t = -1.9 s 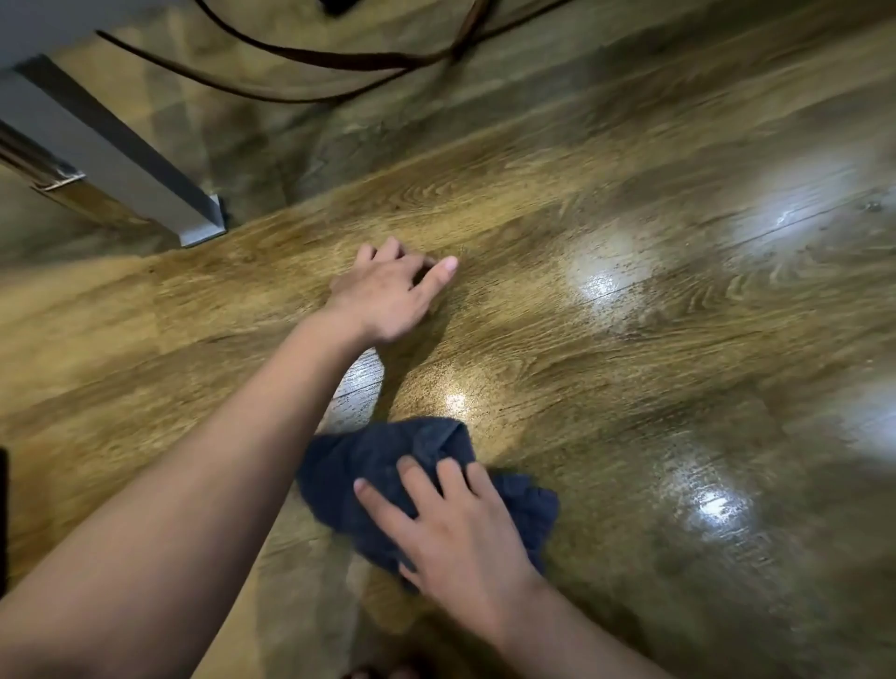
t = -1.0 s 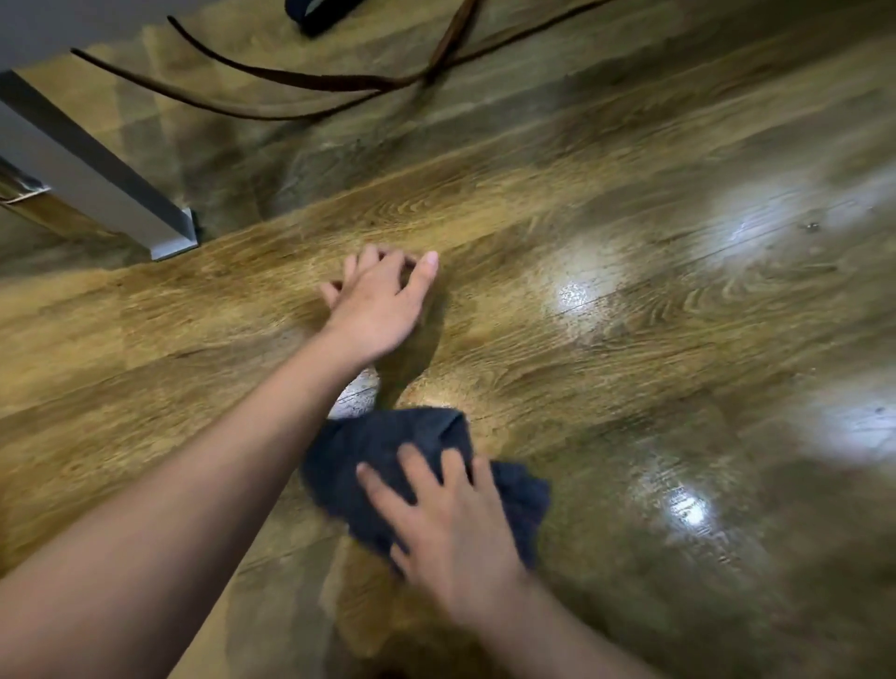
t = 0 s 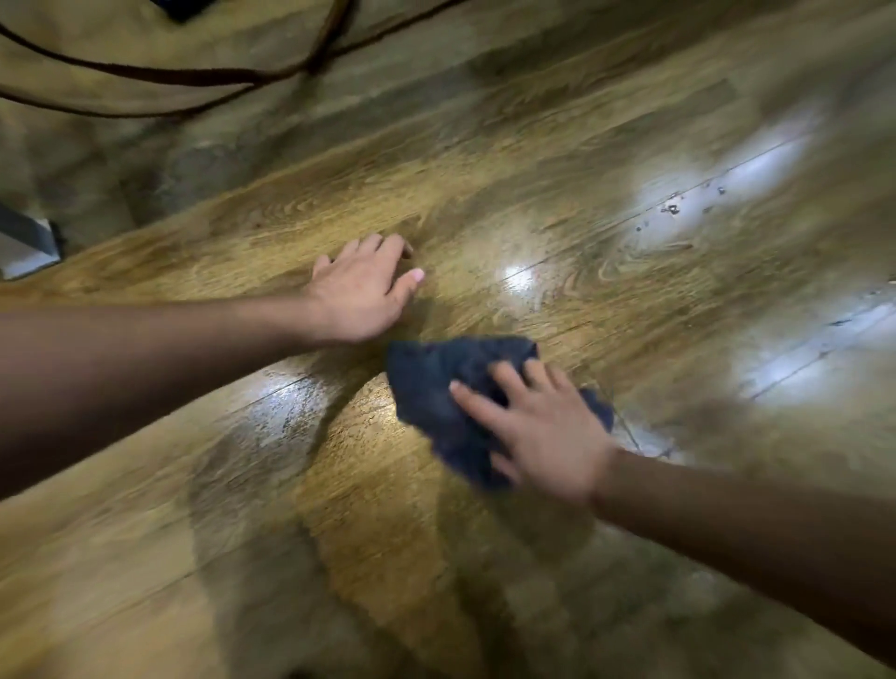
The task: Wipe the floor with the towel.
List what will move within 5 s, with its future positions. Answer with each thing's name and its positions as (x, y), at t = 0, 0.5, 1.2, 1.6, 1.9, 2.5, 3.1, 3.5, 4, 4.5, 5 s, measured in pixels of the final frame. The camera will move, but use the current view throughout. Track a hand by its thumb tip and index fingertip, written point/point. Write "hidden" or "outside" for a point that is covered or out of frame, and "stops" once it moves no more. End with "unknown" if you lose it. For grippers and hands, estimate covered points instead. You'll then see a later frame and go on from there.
dark blue towel: (479, 403) (549, 295) (534, 543) (756, 317) (689, 415) (854, 547) (671, 644) outside (691, 661) outside (626, 506)
left hand: (419, 267)/(408, 256) (453, 242)/(449, 255) (587, 307)/(573, 324) (591, 354)/(569, 333) (632, 344)/(617, 327) (699, 489)/(681, 454) (791, 524)/(759, 483) (760, 542)/(738, 498) (815, 523)/(746, 484) (693, 446)/(684, 420) (664, 306)/(661, 276)
right hand: (490, 452)/(460, 381) (568, 320)/(554, 255) (551, 611)/(517, 530) (756, 339)/(788, 282) (664, 458)/(691, 385) (853, 590)/(891, 520) outside/(669, 616) outside outside/(689, 632) outside (608, 565)/(608, 483)

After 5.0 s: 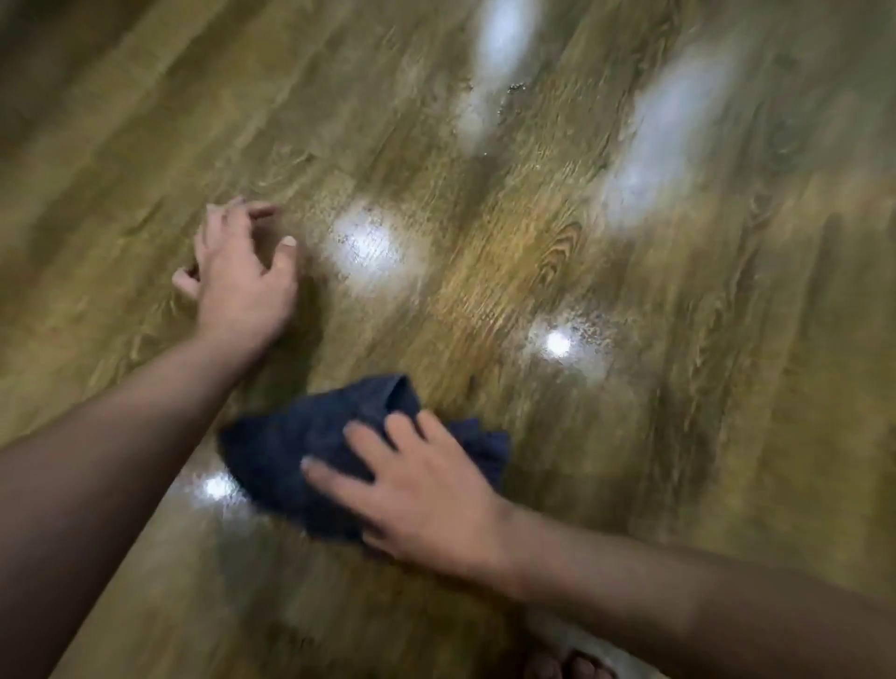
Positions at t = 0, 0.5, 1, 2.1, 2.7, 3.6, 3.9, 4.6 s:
dark blue towel: (353, 459) (457, 159) (332, 335) (255, 218) (136, 343) (342, 182) (381, 267) (453, 184)
left hand: (285, 240)/(269, 209) (274, 250)/(165, 203) (274, 290)/(167, 192) (99, 128)/(96, 158) (117, 80)/(127, 126) (225, 13)/(245, 41) (351, 72)/(348, 107) (391, 69)/(386, 65)
right hand: (362, 527)/(315, 453) (467, 180)/(473, 113) (340, 390)/(298, 324) (306, 235)/(243, 190) (148, 401)/(84, 355) (340, 230)/(311, 156) (418, 311)/(368, 249) (448, 233)/(438, 159)

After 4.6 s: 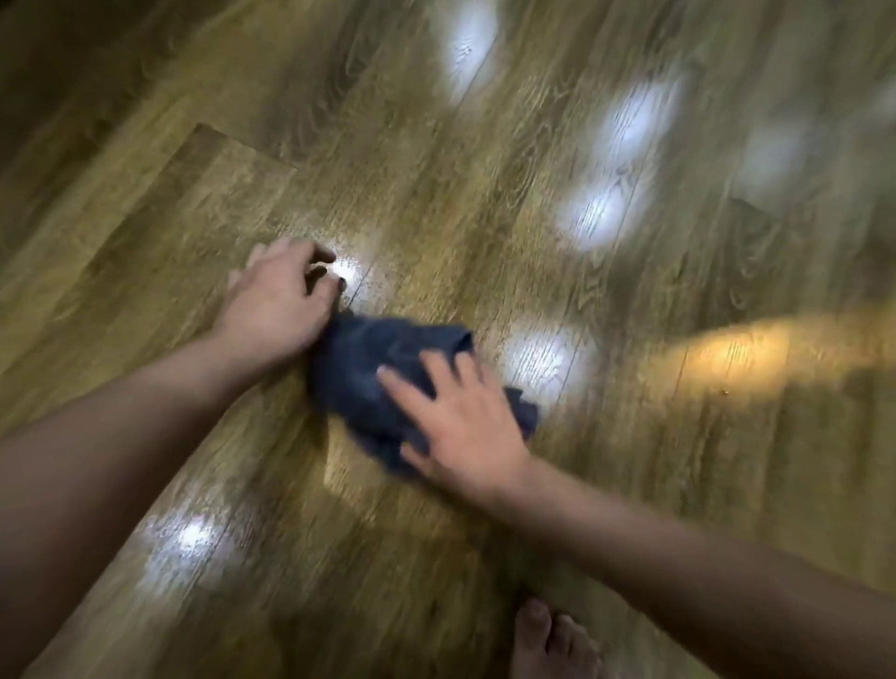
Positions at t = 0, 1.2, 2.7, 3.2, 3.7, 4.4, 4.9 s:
dark blue towel: (406, 389) (393, 417) (518, 89) (458, 469) (810, 302) (760, 404) (641, 449)
left hand: (335, 269)/(331, 257) (384, 199)/(335, 150) (326, 227)/(301, 186) (545, 225)/(535, 216) (571, 315)/(562, 284) (617, 351)/(606, 321) (635, 316)/(621, 300)
right hand: (403, 441)/(389, 366) (414, 461)/(375, 416) (512, 106)/(536, 62) (468, 509)/(451, 482) (797, 318)/(850, 293) (763, 439)/(797, 382) (617, 500)/(639, 426)

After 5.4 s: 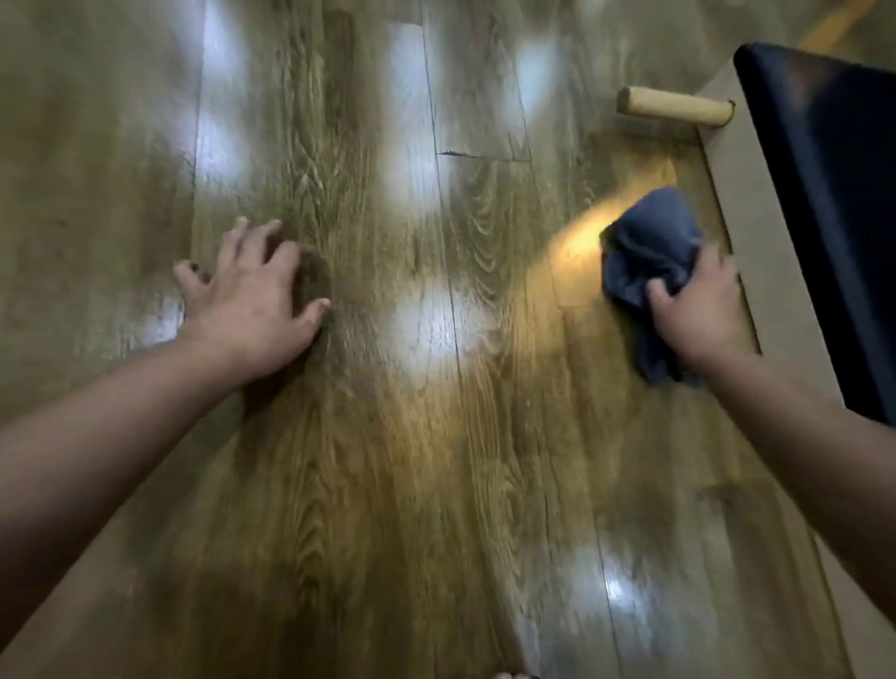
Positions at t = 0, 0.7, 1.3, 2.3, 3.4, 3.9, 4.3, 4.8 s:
dark blue towel: (658, 273) (294, 319) (221, 145) (131, 636) outside outside outside outside
left hand: (325, 297)/(305, 248) (196, 207)/(129, 149) (184, 193)/(130, 144) (54, 176)/(85, 174) outside outside outside outside
right hand: (653, 282)/(691, 251) (345, 354)/(295, 286) (216, 186)/(194, 110) outside outside outside outside outside

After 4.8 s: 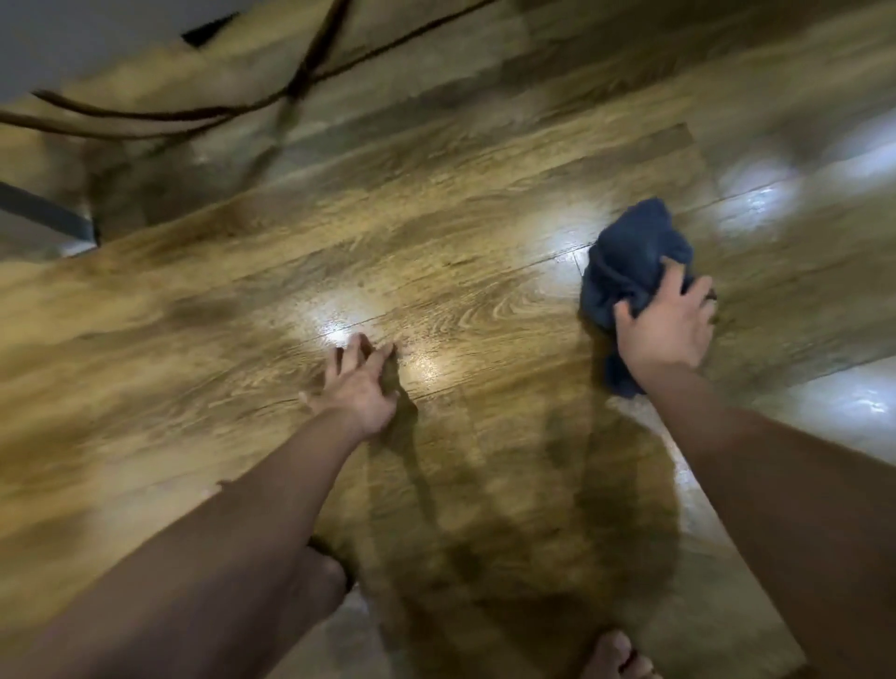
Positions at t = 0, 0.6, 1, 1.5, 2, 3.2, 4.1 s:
dark blue towel: (634, 283) (393, 437) (536, 227) (415, 346) (414, 359) outside (267, 670)
left hand: (395, 391)/(387, 342) (317, 444)/(315, 404) (326, 449)/(321, 399) (335, 454)/(317, 398) (229, 440)/(248, 420) (214, 520)/(217, 508) (148, 574)/(164, 567)
right hand: (622, 304)/(664, 266) (404, 479)/(371, 434) (521, 253)/(553, 209) (433, 366)/(414, 316) (400, 387)/(416, 337) outside outside/(229, 674)

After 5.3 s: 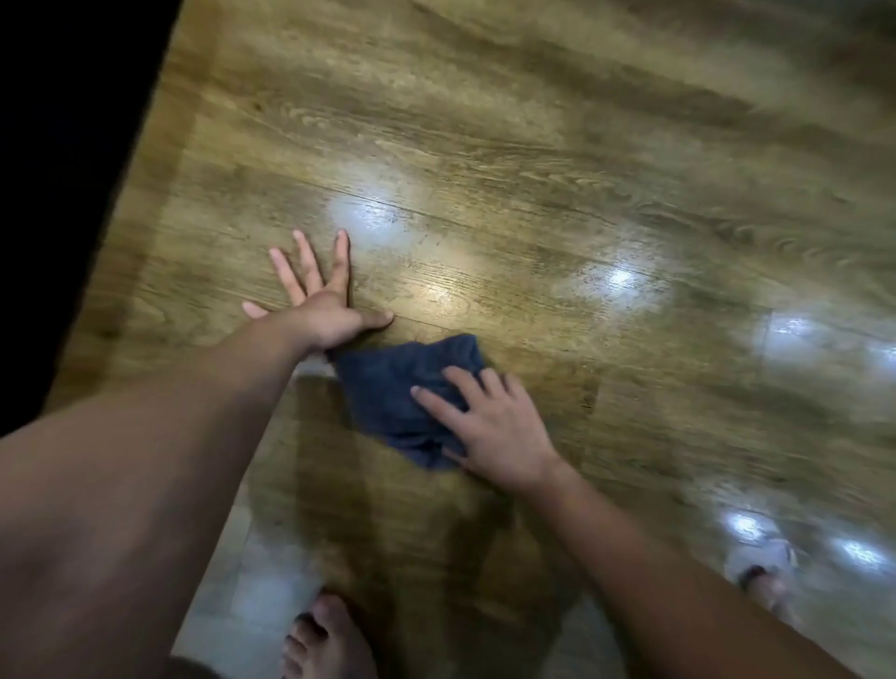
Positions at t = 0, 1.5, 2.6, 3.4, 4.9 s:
dark blue towel: (417, 398) (646, 520) (680, 573) (849, 593) outside
left hand: (399, 313)/(346, 233) (681, 406)/(680, 372) (705, 483)/(730, 439) (727, 579)/(777, 475) (718, 527)/(769, 494)
right hand: (443, 444)/(423, 383) (587, 533)/(654, 508) (629, 609)/(694, 574) (791, 576)/(868, 588) outside

